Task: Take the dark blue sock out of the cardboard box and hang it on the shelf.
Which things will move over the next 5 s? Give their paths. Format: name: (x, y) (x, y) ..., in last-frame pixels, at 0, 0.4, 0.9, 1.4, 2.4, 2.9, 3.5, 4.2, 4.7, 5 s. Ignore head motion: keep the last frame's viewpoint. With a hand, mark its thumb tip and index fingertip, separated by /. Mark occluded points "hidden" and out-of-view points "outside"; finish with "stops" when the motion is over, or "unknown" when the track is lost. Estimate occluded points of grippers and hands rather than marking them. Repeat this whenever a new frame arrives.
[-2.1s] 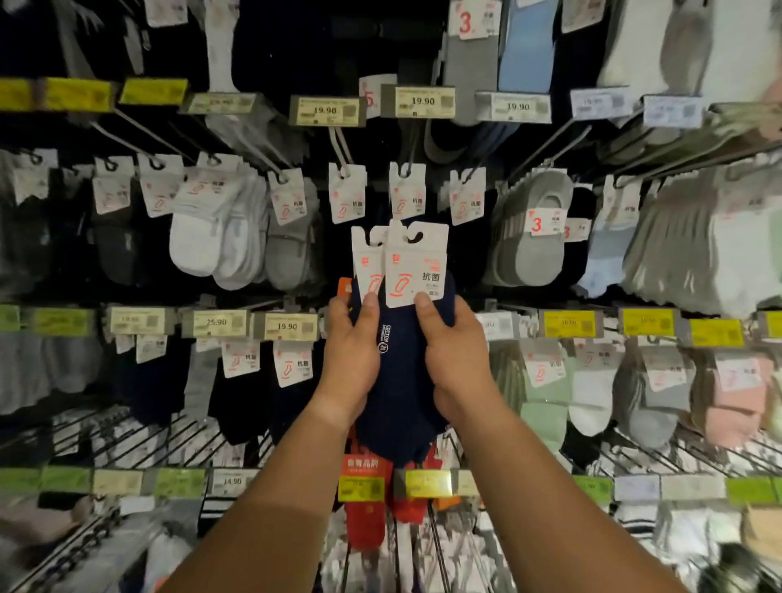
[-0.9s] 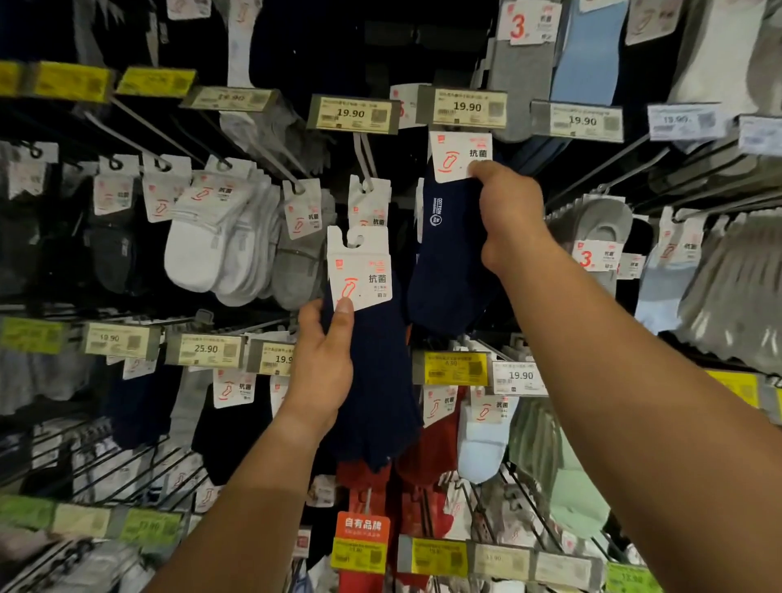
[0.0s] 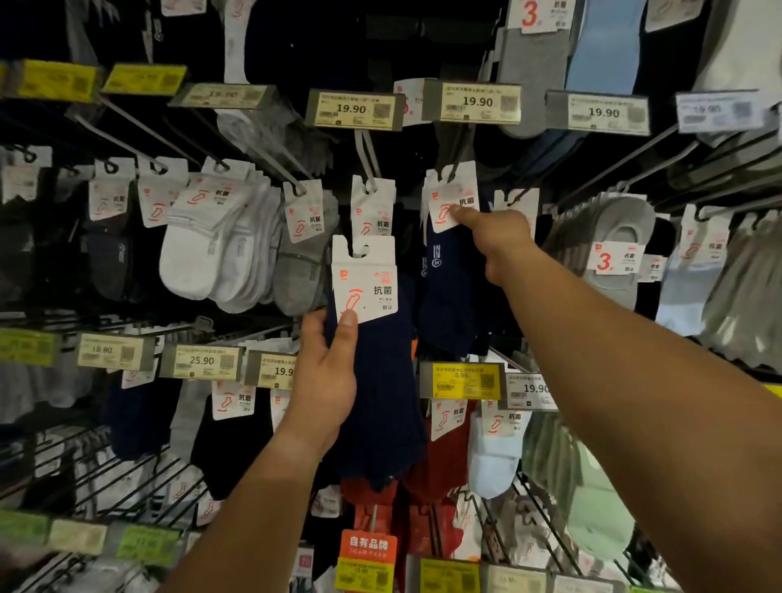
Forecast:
dark blue socks with white tag: (450, 260) (444, 267) (453, 242) hidden hidden hidden hidden hidden hidden hidden
dark blue socks with white tag: (376, 364) (383, 366) (411, 365) (457, 252) (445, 262) hidden hidden hidden hidden hidden
dark blue socks with white tag: hidden hidden (361, 330) (379, 341) (385, 335) (461, 271) (454, 244) (441, 265) (441, 265) hidden
left hand: (348, 308)/(348, 301) (357, 310)/(358, 305) (356, 298)/(362, 296) (352, 302)/(362, 298) (358, 296)/(363, 295) (459, 228)/(449, 232) (445, 193)/(441, 211) (425, 301)/(407, 294) outside unknown
right hand: (445, 207)/(458, 218) (452, 225)/(472, 235) (422, 303)/(427, 307) (465, 177)/(477, 183) (461, 215)/(472, 225) (481, 222)/(475, 236) (469, 183)/(463, 203) (439, 293)/(463, 292) outside unknown

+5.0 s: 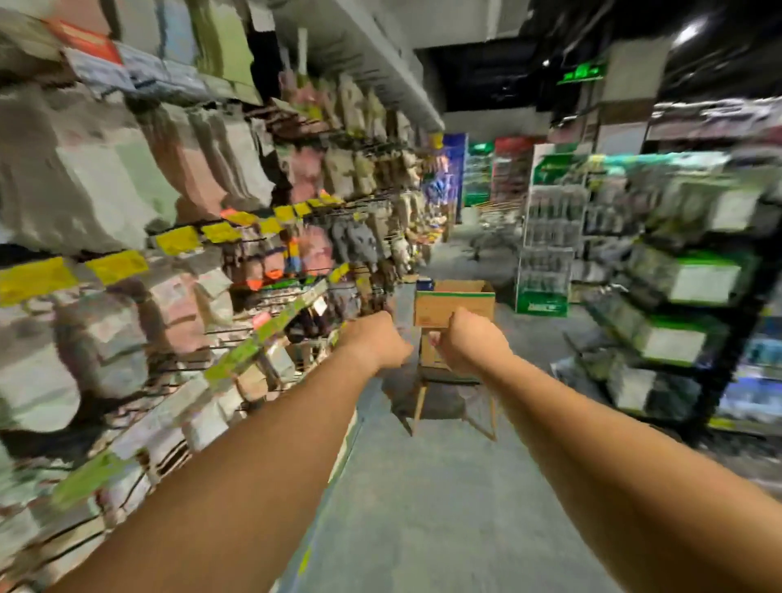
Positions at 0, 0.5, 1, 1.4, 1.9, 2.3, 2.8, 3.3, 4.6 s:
dark blue socks with white tag: hidden hidden (426, 286) (426, 286) (426, 286) (426, 286) (425, 284) (424, 281) (389, 251)
left hand: (413, 343)/(391, 347) (435, 328)/(425, 329) (416, 293)/(406, 296) (423, 282)/(416, 287) (421, 273)/(415, 277) (420, 273)/(412, 276) (420, 279)/(417, 284) (422, 275)/(419, 280) (384, 250)/(380, 247)
right hand: (433, 332)/(454, 329) (436, 321)/(448, 321) (427, 298)/(439, 303) (430, 280)/(437, 286) (432, 274)/(437, 280) (429, 273)/(431, 278) (424, 277)/(427, 284) (421, 273)/(425, 277) (386, 248)/(383, 247)

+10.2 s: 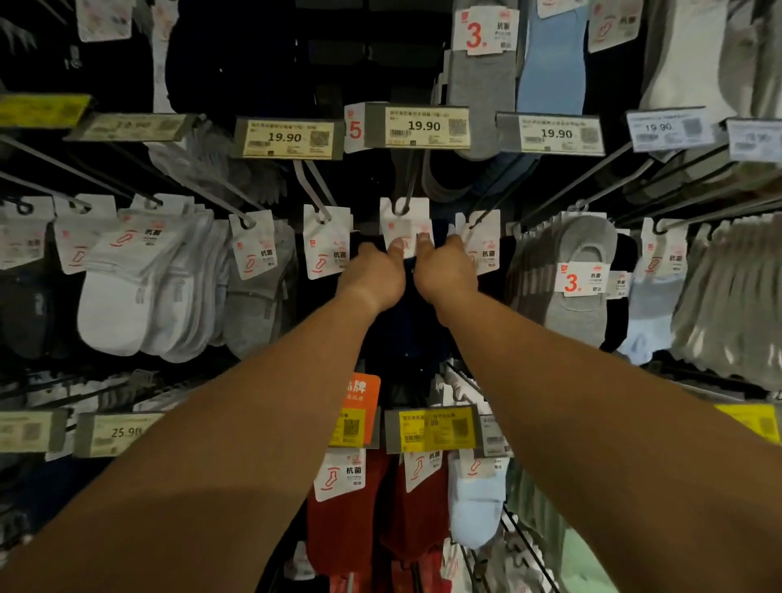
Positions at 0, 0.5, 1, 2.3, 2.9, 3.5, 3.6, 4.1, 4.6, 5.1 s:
left hand: (397, 232)/(376, 252) (469, 286)/(436, 267) unknown
right hand: (425, 227)/(442, 243) (465, 311)/(492, 312) unknown

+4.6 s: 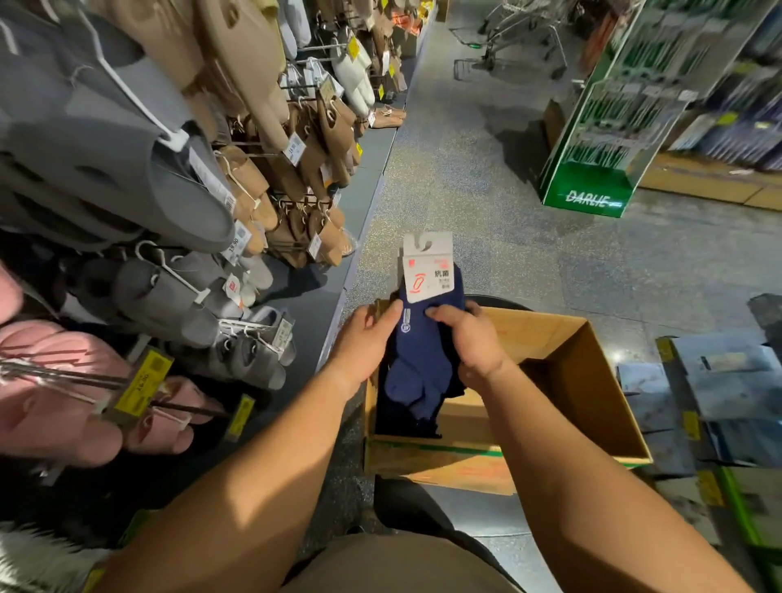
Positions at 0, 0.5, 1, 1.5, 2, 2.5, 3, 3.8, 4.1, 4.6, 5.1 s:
dark blue socks with white tag: (424, 333) (396, 297) outside hidden hidden hidden hidden hidden hidden hidden hidden
left hand: (401, 298)/(390, 305) (378, 269)/(364, 266) outside unknown
right hand: (426, 315)/(430, 303) (390, 257)/(382, 264) outside/(124, 544) unknown

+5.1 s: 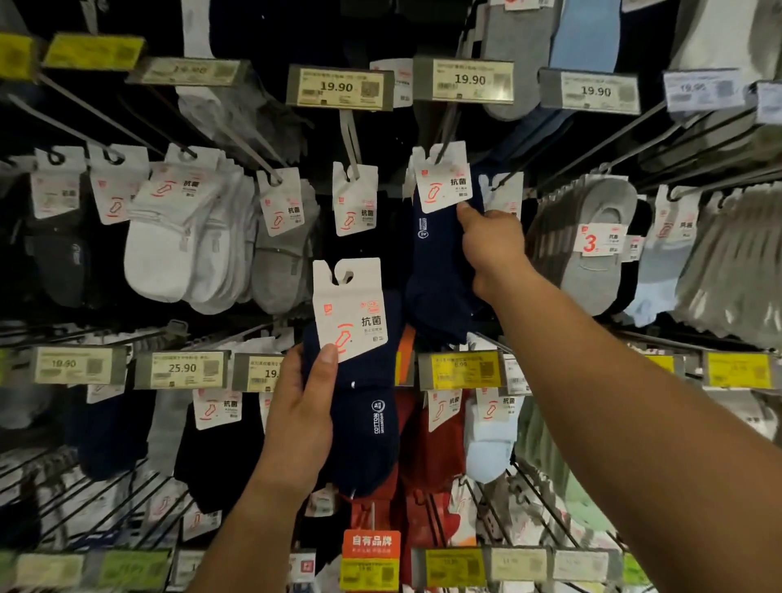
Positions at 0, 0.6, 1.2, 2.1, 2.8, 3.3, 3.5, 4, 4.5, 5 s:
dark blue socks with white tag: (358, 379) (374, 380) (419, 392) (453, 223) (437, 245) hidden hidden hidden hidden hidden
dark blue socks with white tag: hidden hidden (370, 377) (361, 363) (366, 358) (458, 273) (460, 222) (448, 228) (439, 241) (439, 241)
left hand: (330, 344)/(338, 332) (342, 336)/(349, 323) (362, 333)/(368, 321) (332, 327)/(339, 317) (333, 324)/(340, 314) (440, 223)/(431, 237) (441, 165)/(431, 183) (434, 171)/(424, 189) (431, 289)/(427, 275) (624, 341)/(585, 327)
right hand: (457, 202)/(453, 212) (389, 325)/(409, 342) (418, 338)/(428, 326) (452, 168)/(455, 172) (453, 203)/(476, 208) (475, 222)/(464, 230) (481, 164)/(465, 175) (459, 171)/(446, 192) (436, 257)/(452, 271) (606, 343)/(635, 344)

